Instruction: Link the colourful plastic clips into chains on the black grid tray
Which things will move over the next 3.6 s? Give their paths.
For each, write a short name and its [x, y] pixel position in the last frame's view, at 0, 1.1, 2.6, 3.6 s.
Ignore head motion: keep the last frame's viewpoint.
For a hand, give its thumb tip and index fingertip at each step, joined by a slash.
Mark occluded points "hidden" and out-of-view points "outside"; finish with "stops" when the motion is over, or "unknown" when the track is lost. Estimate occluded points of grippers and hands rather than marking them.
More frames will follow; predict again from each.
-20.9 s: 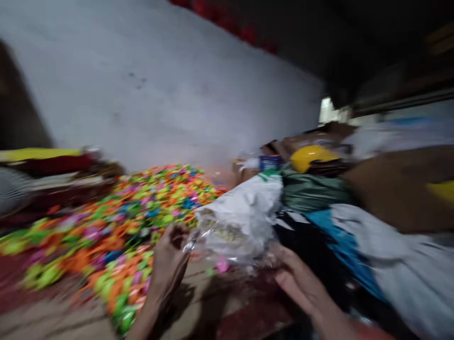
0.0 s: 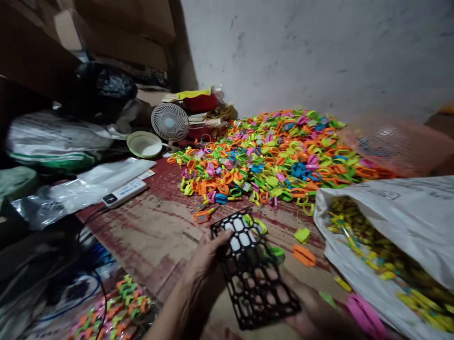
black grid tray: [253, 268] [226, 281] [222, 298] [232, 286]
orange plastic clip: [204, 215] [206, 214] [195, 238] [197, 237]
left hand: [237, 231]/[238, 232] [204, 258]/[206, 236] [204, 246]/[207, 242] [204, 247]/[207, 250]

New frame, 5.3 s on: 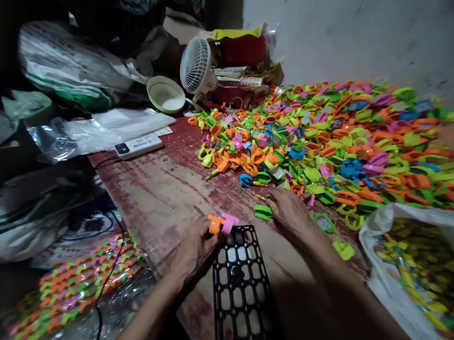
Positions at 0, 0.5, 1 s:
yellow-green plastic clip: hidden [268, 224] [259, 232]
right hand: [273, 200]/[268, 198] [276, 255]/[261, 245] [269, 253]/[272, 260]

